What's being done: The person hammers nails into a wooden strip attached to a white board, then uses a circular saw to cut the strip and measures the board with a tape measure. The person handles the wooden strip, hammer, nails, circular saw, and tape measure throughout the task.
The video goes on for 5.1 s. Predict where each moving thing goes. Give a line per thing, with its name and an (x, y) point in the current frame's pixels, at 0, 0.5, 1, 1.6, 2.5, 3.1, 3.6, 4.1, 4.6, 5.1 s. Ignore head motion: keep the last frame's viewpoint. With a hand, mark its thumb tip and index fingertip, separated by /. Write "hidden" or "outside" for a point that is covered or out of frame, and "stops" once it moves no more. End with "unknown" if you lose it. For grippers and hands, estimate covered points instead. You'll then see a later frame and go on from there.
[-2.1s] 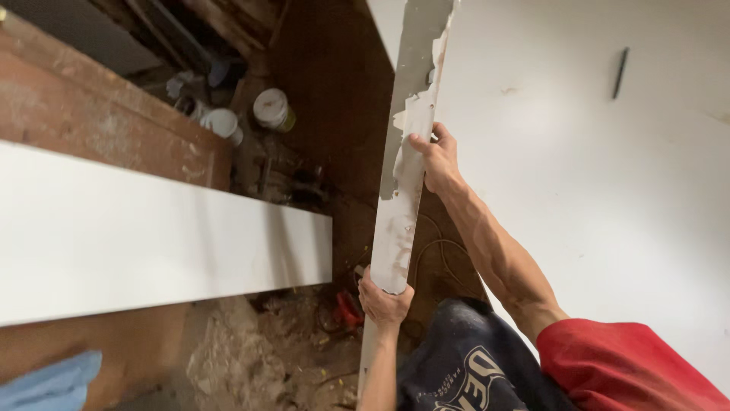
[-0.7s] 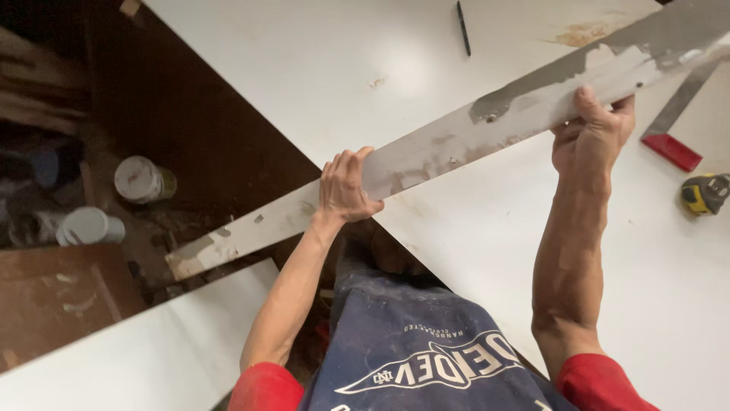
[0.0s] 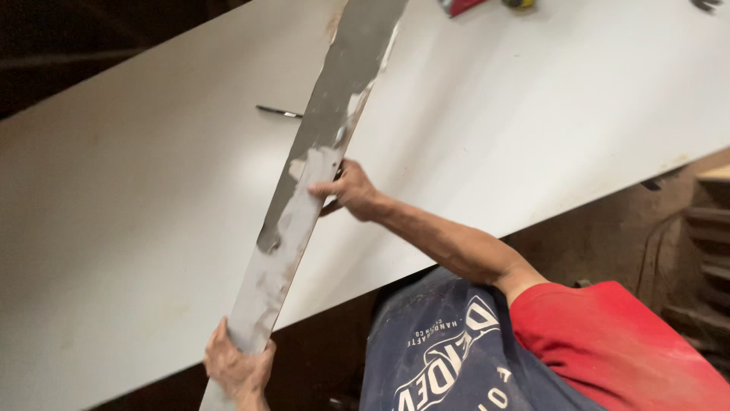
long wooden strip with peeling white and gray paint: (313, 171) (334, 174) (360, 152) (360, 203) (354, 206) (346, 202) (310, 207) (289, 216) (511, 211) (511, 211)
left hand: (276, 336)/(227, 314) (297, 287)/(248, 281) (241, 245)/(206, 227) (230, 225)/(217, 191) (260, 213)/(246, 217) (261, 211)/(248, 207) (247, 212)/(234, 206) (273, 214)/(251, 213) (487, 235)/(485, 223) outside
right hand: (313, 185)/(316, 165) (325, 191)/(332, 191) (331, 183)/(335, 186) (325, 217)/(325, 221) (316, 215)/(316, 220) (471, 213)/(467, 184) (520, 226)/(512, 183) (510, 238)/(516, 182) (564, 243)/(598, 220) outside

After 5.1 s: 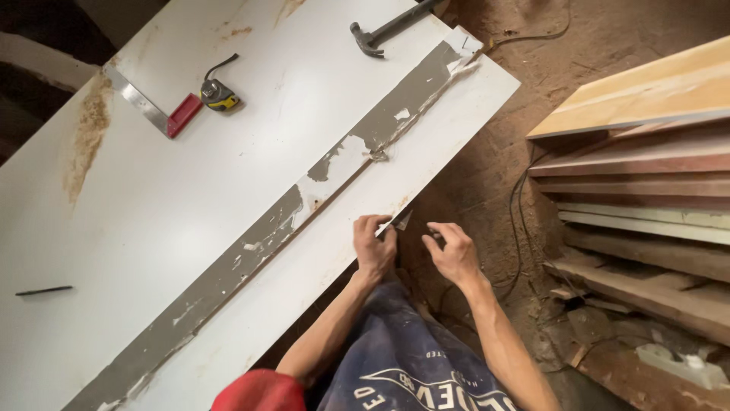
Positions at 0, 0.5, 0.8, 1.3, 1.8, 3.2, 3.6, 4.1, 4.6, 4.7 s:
long wooden strip with peeling white and gray paint: (268, 234) (268, 234) (268, 234) (268, 234) (268, 234) (304, 248) (310, 262) (307, 273) stops
black claw hammer: (394, 26) (394, 26) (394, 26) (393, 34) outside hidden outside stops
left hand: (388, 226)/(388, 219) (459, 133)/(460, 124) (458, 86)/(454, 78) (441, 114)/(431, 118) (472, 92)/(461, 102) (446, 85)/(434, 108) (409, 91)/(397, 130) (396, 81)/(397, 133) stops
right hand: (426, 238)/(431, 225) (508, 147)/(511, 139) (505, 52)/(504, 46) (410, 32)/(397, 20) (392, 6)/outside (452, 22)/(448, 20) (454, 21)/(453, 26) (458, 28)/(452, 31) stops

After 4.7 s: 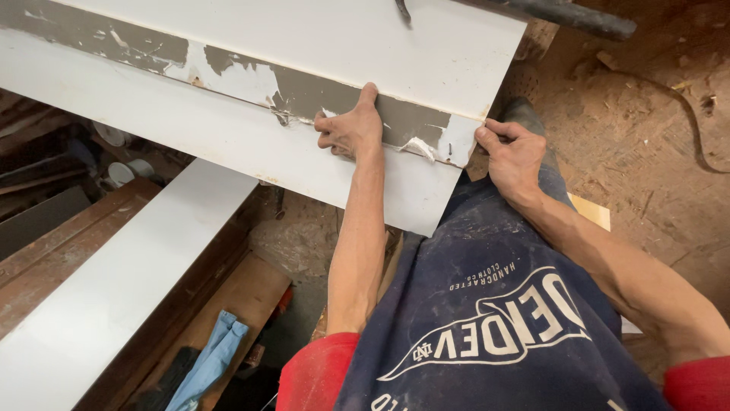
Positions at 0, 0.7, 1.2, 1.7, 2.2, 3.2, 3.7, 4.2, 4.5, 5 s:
long wooden strip with peeling white and gray paint: (211, 66) (2, 118) (2, 118) (2, 118) (2, 118) (2, 118) (2, 118) (2, 118) (2, 118) outside
black claw hammer: (542, 7) (484, 21) (448, 49) (303, 248) (209, 226) outside outside outside outside outside
left hand: (373, 88)/(317, 121) (364, 127)/(329, 149) (367, 217)/(353, 216) (316, 255)/(310, 252) (271, 243)/(272, 239) (18, 133)/(26, 132) outside outside outside outside
right hand: (480, 129)/(484, 121) (517, 53)/(531, 16) (469, 87)/(483, 69) (300, 257)/(306, 241) (214, 238)/(219, 222) outside outside outside outside outside

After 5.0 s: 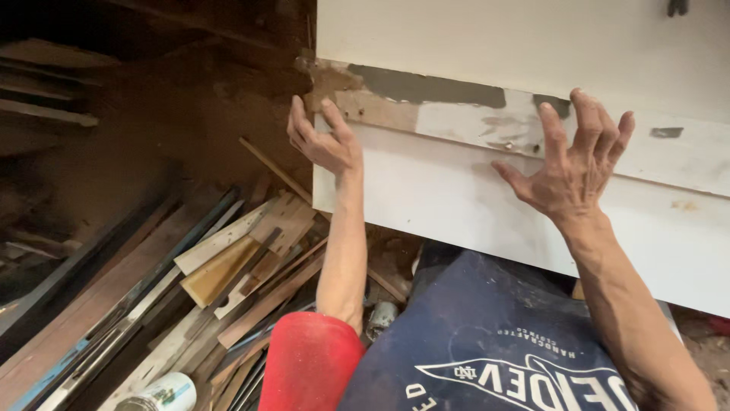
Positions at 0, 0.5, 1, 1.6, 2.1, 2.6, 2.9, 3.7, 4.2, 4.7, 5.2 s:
long wooden strip with peeling white and gray paint: (508, 120) (568, 122) (558, 98) (601, 107) (606, 113) (608, 115) (609, 116) (586, 131) (612, 131) (609, 129) (615, 131)
black claw hammer: (679, 7) (679, 7) (679, 7) (679, 7) (679, 7) (679, 7) (679, 7) (597, 80) (551, 121) (456, 146) (455, 144)
left hand: (329, 103)/(304, 98) (322, 90)/(315, 88) (321, 86)/(315, 88) (320, 85)/(316, 91) (320, 86)/(315, 91) (323, 86)/(317, 91) (322, 85)/(318, 90) (326, 88)/(318, 94) (328, 83)/(318, 92) (326, 85)/(318, 94) (316, 71)/(318, 80)
right hand: (500, 164)/(544, 108) (447, 141)/(490, 86) (447, 137)/(484, 88) (470, 144)/(515, 92) stops

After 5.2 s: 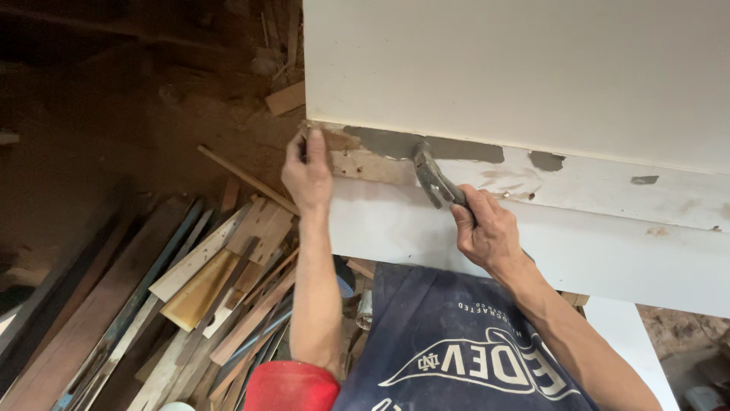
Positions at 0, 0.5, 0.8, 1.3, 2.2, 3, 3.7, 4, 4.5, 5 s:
long wooden strip with peeling white and gray paint: (610, 188) (598, 183) (600, 187) outside stops
black claw hammer: (461, 201) (458, 198) (457, 201) (449, 201) (398, 197) (409, 207) (626, 350) outside outside outside
left hand: (309, 132)/(306, 128) (317, 102)/(317, 122) (321, 100)/(313, 119) (320, 98)/(333, 119) (320, 80)/(338, 114) (323, 87)/(337, 116) (394, 211)/(364, 188) (616, 307)/(617, 302) outside outside
right hand: (455, 205)/(459, 187) (455, 205)/(457, 188) (456, 205)/(457, 190) (449, 199)/(453, 197) (397, 202)/(400, 178) (408, 206)/(408, 194) (603, 333)/(611, 314) (670, 402)/(675, 382) outside outside

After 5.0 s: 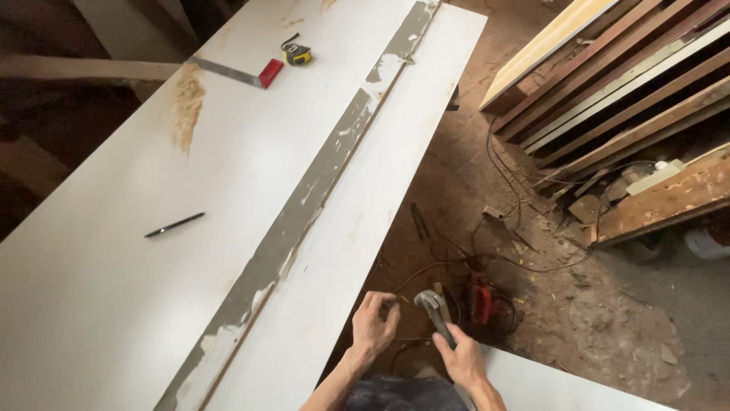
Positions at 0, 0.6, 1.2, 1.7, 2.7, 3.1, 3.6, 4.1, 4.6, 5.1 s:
long wooden strip with peeling white and gray paint: (219, 348) (219, 348) (219, 348) (219, 348) (387, 31) (397, 29) (398, 28) (396, 29) (392, 28) (385, 28)
black claw hammer: (444, 331) (488, 150) (533, 56) outside outside stops
left hand: (394, 305)/(391, 299) (458, 142)/(452, 138) (494, 47)/(489, 47) (461, 1)/(455, 4) (418, 12)/(419, 28) (418, 7)/(420, 27) (418, 7)/(420, 27) (418, 7)/(420, 27) (424, 8)/(410, 25) (425, 2)/(409, 22)
right hand: (435, 335)/(442, 325) (485, 149)/(485, 145) (526, 57)/(527, 64) outside outside stops

